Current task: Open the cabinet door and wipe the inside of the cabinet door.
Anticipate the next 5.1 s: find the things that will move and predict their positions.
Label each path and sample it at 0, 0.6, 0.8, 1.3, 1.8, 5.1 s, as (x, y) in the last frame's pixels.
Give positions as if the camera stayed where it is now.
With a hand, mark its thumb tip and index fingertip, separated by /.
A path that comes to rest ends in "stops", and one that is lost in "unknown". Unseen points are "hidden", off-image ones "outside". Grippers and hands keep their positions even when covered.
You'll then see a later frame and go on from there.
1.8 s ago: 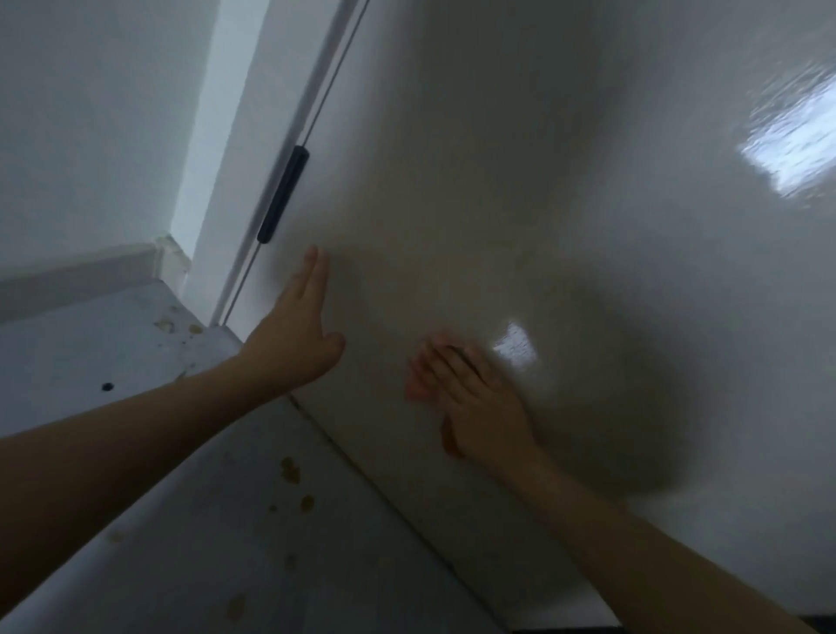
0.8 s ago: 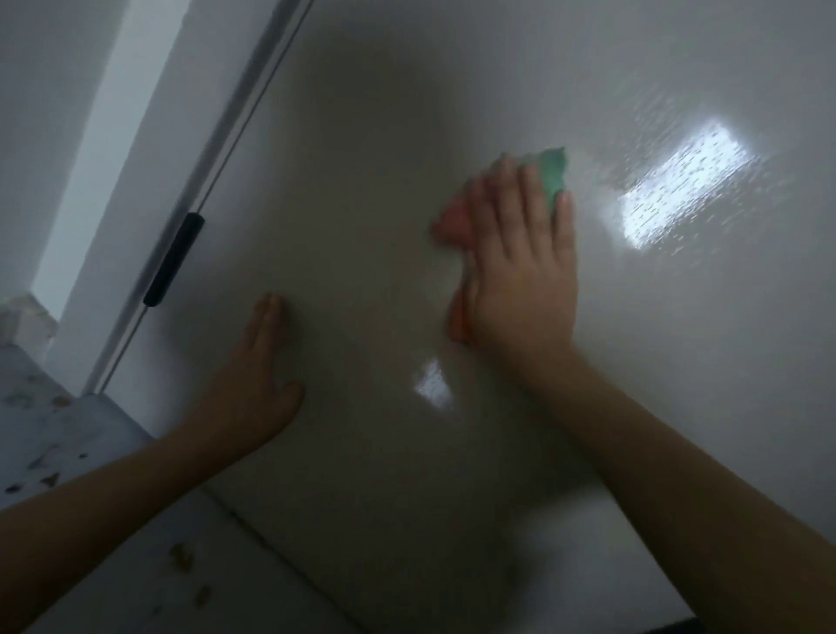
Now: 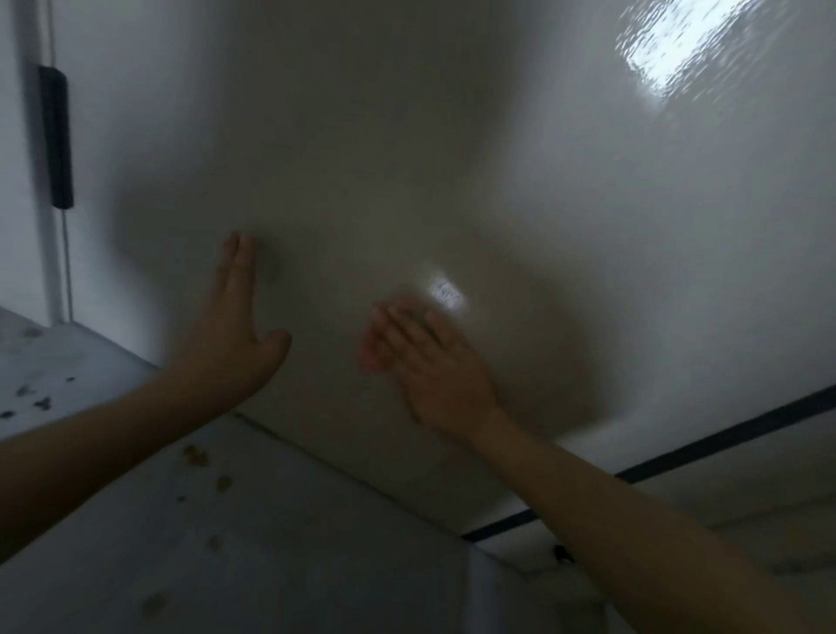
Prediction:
pink and green rag: (389, 346) (394, 354) (337, 410) (316, 447) (323, 457) (372, 487)
left hand: (282, 327)/(245, 229) (267, 340)/(232, 252) (242, 347)/(203, 262) (235, 355)/(197, 277) (247, 356)/(206, 270) (370, 404)/(300, 367)
right hand: (414, 354)/(383, 320) (409, 367)/(383, 327) (352, 428)/(318, 400) (313, 462)/(281, 442) (327, 474)/(292, 452) (370, 490)/(341, 492)

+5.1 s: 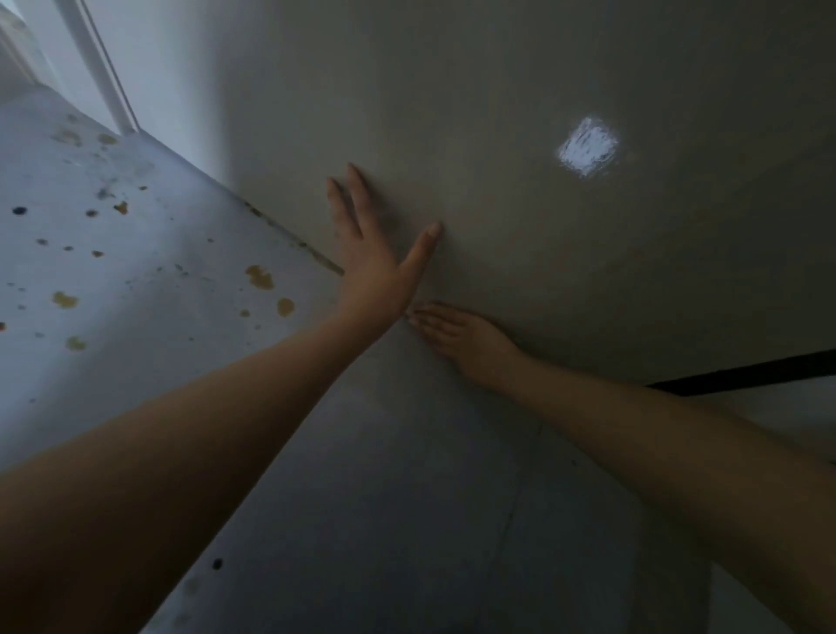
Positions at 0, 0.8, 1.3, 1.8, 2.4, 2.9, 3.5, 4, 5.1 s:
pink and green rag: (438, 335) (523, 395) (519, 385) (514, 375) (617, 329) (532, 331) (653, 215) hidden outside
left hand: (433, 227)/(347, 172) (479, 257)/(402, 224) (484, 258)/(406, 229) (487, 258)/(407, 229) (506, 235)/(423, 220) (510, 160)/(438, 153) outside outside outside
right hand: (435, 337)/(403, 334) (525, 393)/(502, 371) unknown

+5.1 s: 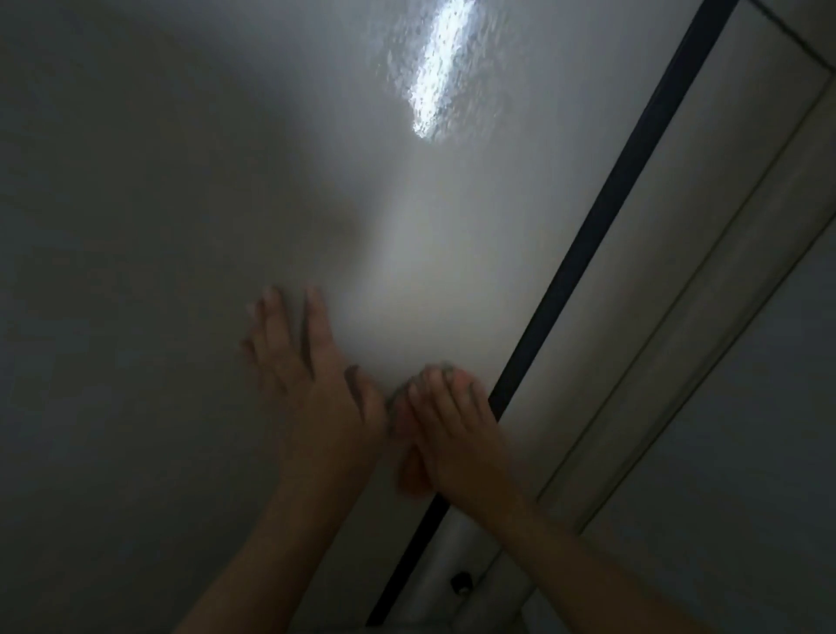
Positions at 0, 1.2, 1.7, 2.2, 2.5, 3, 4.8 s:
pink and green rag: (421, 429) (534, 378) (615, 235) (667, 153) (584, 358) (503, 469) hidden
left hand: (356, 374)/(309, 294) (425, 426)/(414, 348) (439, 391)/(455, 319) (437, 383)/(461, 312) (435, 382)/(459, 306) (420, 453)/(445, 382) unknown
right hand: (415, 413)/(413, 370) (524, 380)/(559, 350) (614, 232)/(659, 195) (679, 154)/(721, 115) (579, 355)/(619, 330) (507, 465)/(534, 448) unknown

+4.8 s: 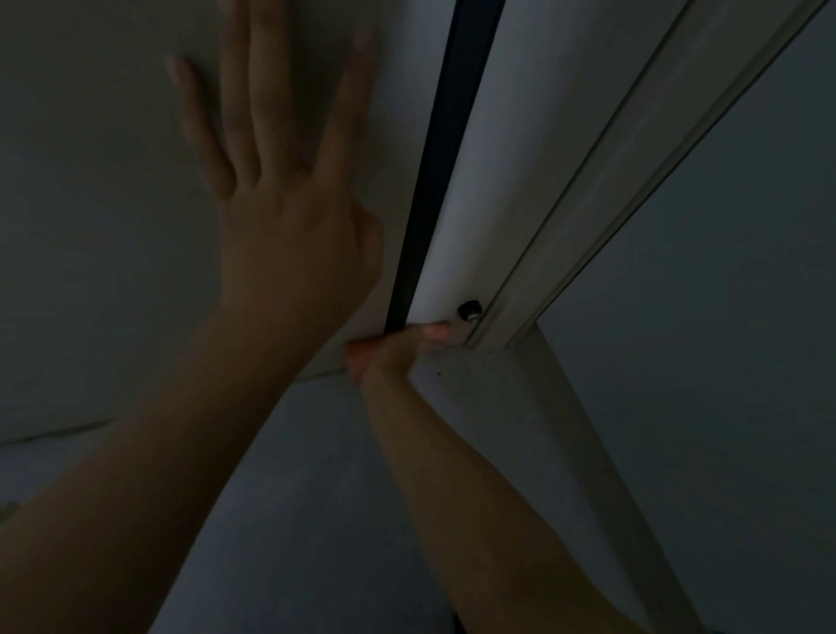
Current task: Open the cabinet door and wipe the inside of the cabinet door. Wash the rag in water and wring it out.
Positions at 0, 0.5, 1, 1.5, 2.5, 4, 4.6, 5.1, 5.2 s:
pink and green rag: hidden hidden (411, 299) outside hidden outside hidden hidden hidden

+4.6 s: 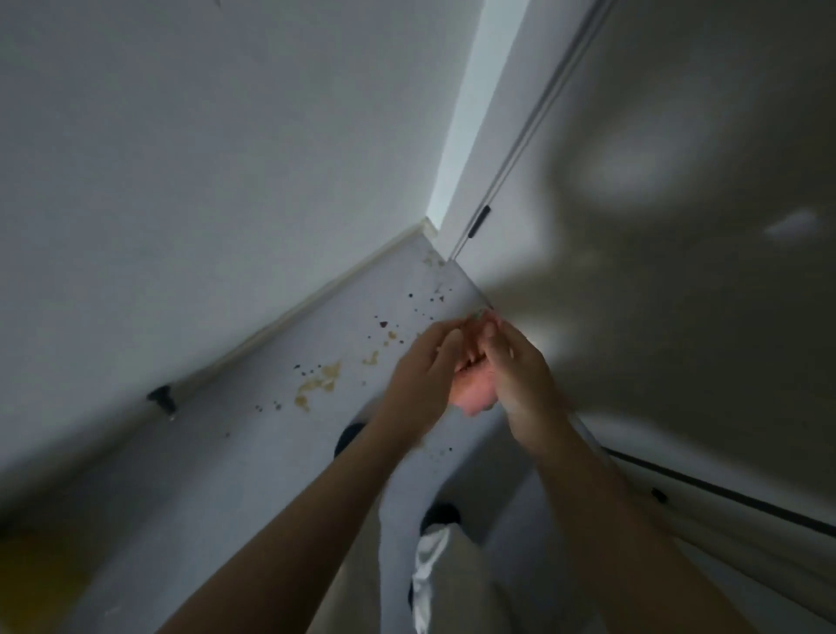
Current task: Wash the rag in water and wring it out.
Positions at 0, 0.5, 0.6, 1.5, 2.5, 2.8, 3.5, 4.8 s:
pink and green rag: (474, 373) (162, 630) outside outside outside outside outside outside
left hand: (456, 332)/(476, 324) (94, 576)/(111, 586) outside outside outside outside outside outside
right hand: (483, 324)/(467, 323) (94, 546)/(102, 535) outside outside outside outside outside outside

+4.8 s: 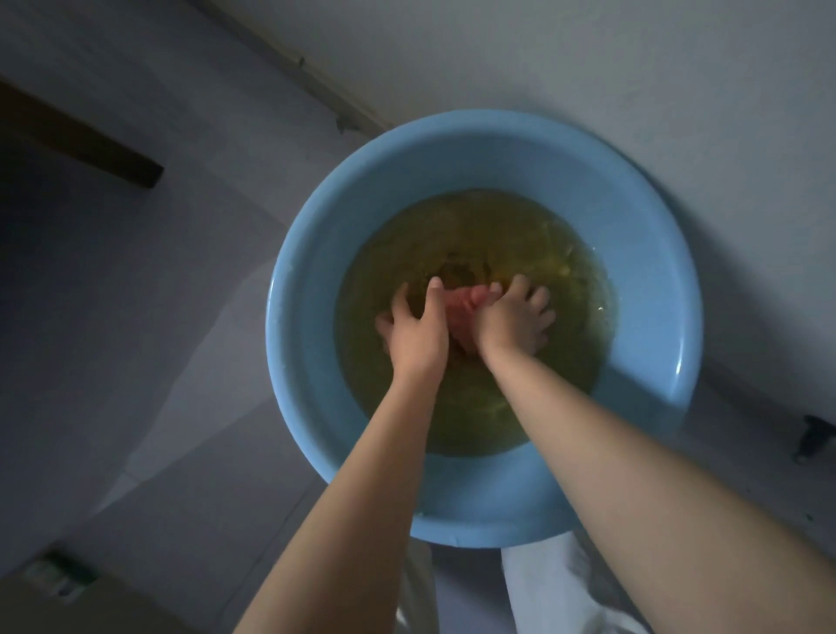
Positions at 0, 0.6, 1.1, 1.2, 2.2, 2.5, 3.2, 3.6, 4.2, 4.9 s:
pink and green rag: (464, 314) (464, 331) (467, 326) (457, 349) (449, 334) (454, 328) (453, 322) (451, 330) (461, 331) (459, 337)
left hand: (435, 278)/(409, 279) (433, 263)/(468, 296) (436, 283)/(433, 294) (438, 274)/(467, 302) (426, 283)/(428, 293) (419, 263)/(458, 297) (426, 290)/(416, 288) (432, 267)/(456, 280) (413, 320)/(417, 308) (416, 320)/(400, 303)
right hand: (502, 279)/(512, 282) (472, 256)/(451, 299) (489, 290)/(484, 298) (463, 287)/(449, 309) (459, 290)/(436, 307) (466, 262)/(439, 300) (477, 296)/(472, 305) (449, 266)/(436, 301) (514, 280)/(507, 296) (515, 301)/(515, 306)

